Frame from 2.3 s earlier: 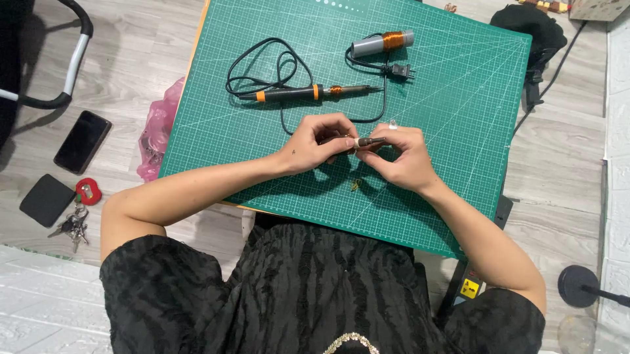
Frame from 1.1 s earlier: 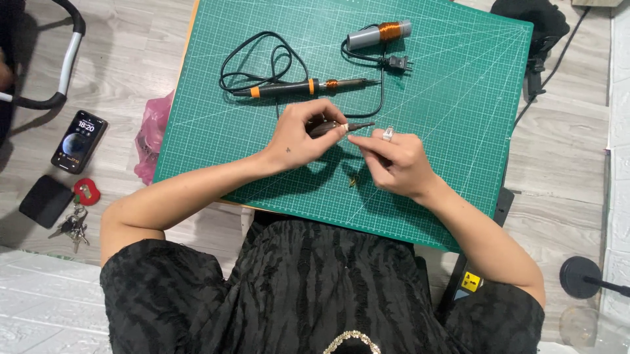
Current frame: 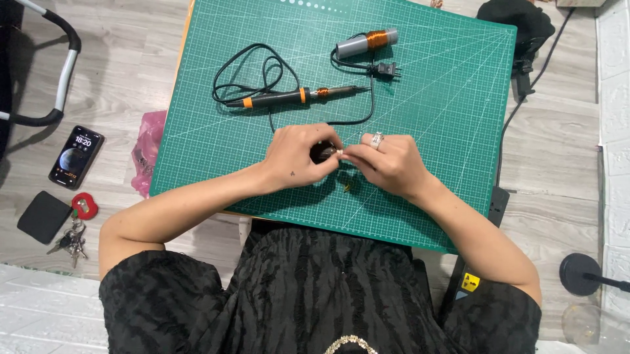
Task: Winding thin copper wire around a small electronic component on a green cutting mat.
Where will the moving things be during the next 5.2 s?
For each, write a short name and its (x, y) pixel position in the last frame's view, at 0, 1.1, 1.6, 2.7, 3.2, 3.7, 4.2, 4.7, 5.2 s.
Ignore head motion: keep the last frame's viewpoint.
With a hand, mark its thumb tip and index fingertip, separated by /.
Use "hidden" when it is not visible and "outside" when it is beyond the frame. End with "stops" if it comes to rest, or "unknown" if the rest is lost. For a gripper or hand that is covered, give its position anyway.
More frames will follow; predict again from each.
brown-handled pointed tool: (336, 153) (340, 171) (335, 136) (331, 138) (330, 140) (333, 140) (335, 139) (335, 138) (339, 148)
left hand: (338, 153)/(339, 149) (338, 175)/(345, 150) (333, 136)/(337, 135) (333, 130)/(337, 133) (334, 130)/(337, 133) (336, 132)/(339, 134) (338, 130)/(340, 134) (337, 129)/(338, 134) (339, 147)/(341, 147)
right hand: (346, 151)/(348, 154) (353, 143)/(354, 148) (349, 151)/(348, 157) (358, 145)/(353, 137) (361, 148)/(338, 132) (364, 144)/(339, 138) (364, 148)/(342, 137) (361, 151)/(340, 141) (354, 148)/(346, 146)

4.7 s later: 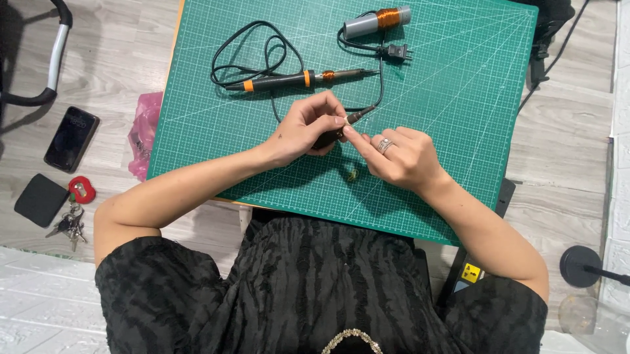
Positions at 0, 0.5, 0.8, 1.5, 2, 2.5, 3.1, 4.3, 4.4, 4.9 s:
brown-handled pointed tool: (343, 126) (346, 137) (349, 156) (343, 124) (347, 152) (339, 140) (342, 145) (338, 116) stops
left hand: (344, 116)/(346, 122) (346, 136)/(348, 136) (345, 159)/(355, 133) (343, 123)/(347, 121) (347, 155)/(352, 139) (344, 144)/(341, 134) (340, 151)/(351, 115) (340, 120)/(341, 114) (340, 116)/(342, 109) (337, 114)/(338, 110)
right hand: (370, 141)/(347, 130) (362, 138)/(354, 135) (361, 132)/(364, 136) (359, 139)/(348, 139) (357, 133)/(360, 136) (351, 131)/(356, 133) (351, 129)/(355, 131) (345, 137)/(347, 127) (345, 138)/(351, 125) (347, 130)/(347, 123)

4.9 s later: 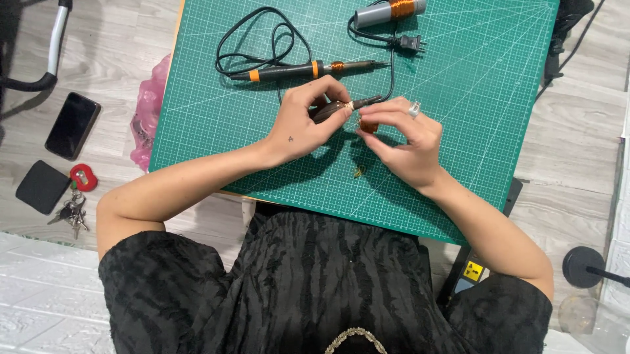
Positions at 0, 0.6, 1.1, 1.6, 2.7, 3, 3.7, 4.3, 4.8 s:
small copper wire coil: (368, 125) (373, 134) (376, 129) (373, 128) (383, 131) (385, 131) (379, 134) (374, 136) (377, 128)
left hand: (348, 108)/(349, 103) (349, 114)/(353, 109) (347, 115)/(351, 111) (345, 111)/(349, 106) (350, 114)/(350, 108) (351, 118)/(353, 111) (351, 118)/(355, 113) (347, 110)/(351, 104) (343, 96)/(338, 97)
right hand: (358, 125)/(359, 117) (360, 129)/(368, 123) (362, 126)/(365, 120) (360, 131)/(365, 118) (376, 114)/(376, 111) (366, 119)/(366, 118) (372, 116)/(369, 113) (356, 134)/(354, 125) (360, 129)/(365, 118)

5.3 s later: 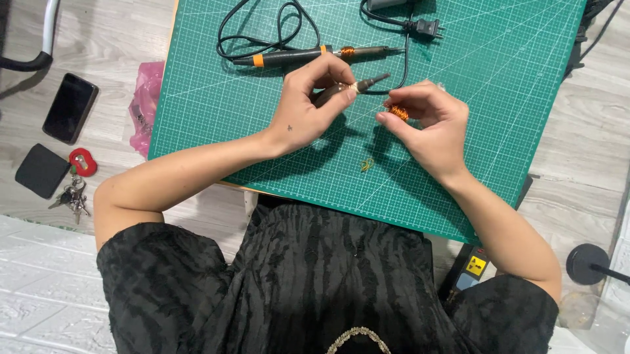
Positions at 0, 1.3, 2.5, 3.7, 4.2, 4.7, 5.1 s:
brown-handled pointed tool: (352, 89) (342, 71) (336, 57) stops
small copper wire coil: (399, 114) (394, 117) (379, 130) (369, 144) (367, 145) (370, 143) (367, 150)
left hand: (356, 88)/(351, 89) (345, 71)/(338, 71) (336, 58)/(329, 57) stops
right hand: (378, 114)/(390, 96) (371, 116)/(390, 96) (359, 140)/(364, 121) (361, 159)/(356, 136) (362, 148)/(358, 134) (371, 144)/(375, 140) (363, 156)/(369, 142)

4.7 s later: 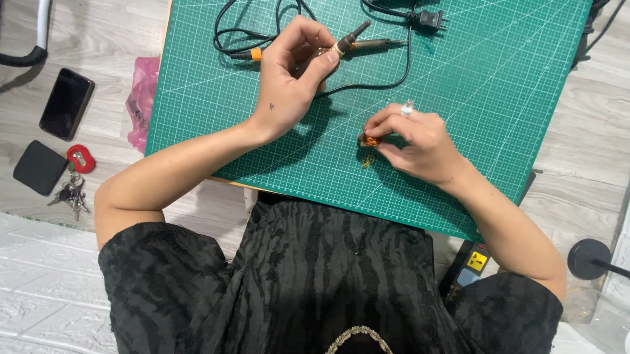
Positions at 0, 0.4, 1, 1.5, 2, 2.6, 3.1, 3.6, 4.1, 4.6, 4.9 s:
brown-handled pointed tool: (336, 51) (336, 53) (340, 54) (332, 44) (330, 45) (362, 95) (364, 88) (368, 116) (367, 140) (363, 118) (360, 94)
small copper wire coil: (371, 140) (368, 147) (373, 153) (384, 137) (404, 111) hidden hidden hidden hidden hidden hidden
left hand: (336, 52)/(327, 50) (337, 53)/(328, 51) (339, 55)/(331, 56) (332, 45)/(325, 44) (329, 44)/(324, 47) (364, 97)/(367, 89) (366, 97)/(368, 88) (374, 121)/(377, 111) (366, 144)/(367, 138) (364, 125)/(365, 116) (359, 101)/(364, 89)
right hand: (372, 140)/(376, 137) (364, 154)/(370, 139) (365, 157)/(375, 153) (367, 138)/(387, 141) (390, 113)/(392, 87) (373, 119)/(373, 102) (384, 118)/(366, 109) (392, 116)/(376, 120) (380, 111)/(384, 112) (370, 125)/(377, 127) (381, 115)/(371, 119)

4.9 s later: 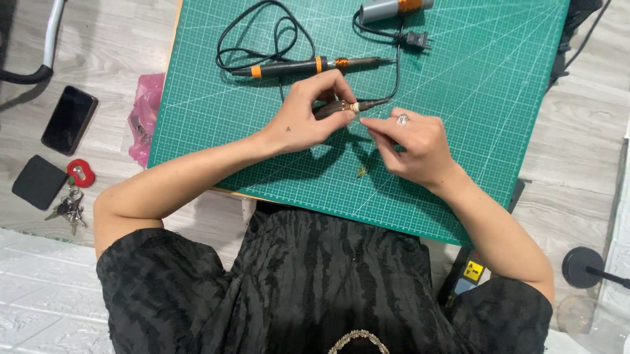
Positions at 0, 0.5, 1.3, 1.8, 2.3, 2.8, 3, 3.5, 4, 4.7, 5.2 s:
brown-handled pointed tool: (352, 107) (360, 133) (364, 142) (357, 131) (358, 137) (359, 108) (358, 107) (359, 113) (361, 136) (360, 149) (360, 124)
left hand: (353, 113)/(356, 103) (360, 133)/(364, 130) (364, 146)/(369, 136) (364, 140)/(369, 128) (365, 147)/(372, 127) (363, 124)/(364, 104) (363, 120)/(365, 101) (358, 117)/(369, 112) (364, 141)/(363, 136) (363, 157)/(374, 134) (360, 134)/(360, 122)
right hand: (373, 126)/(363, 130) (373, 122)/(375, 125) (376, 118)/(380, 125) (373, 126)/(375, 129) (372, 127)/(378, 131) (373, 122)/(369, 126) (377, 122)/(370, 126) (382, 124)/(370, 124) (378, 126)/(375, 128) (371, 136)/(387, 144) (377, 138)/(374, 141)

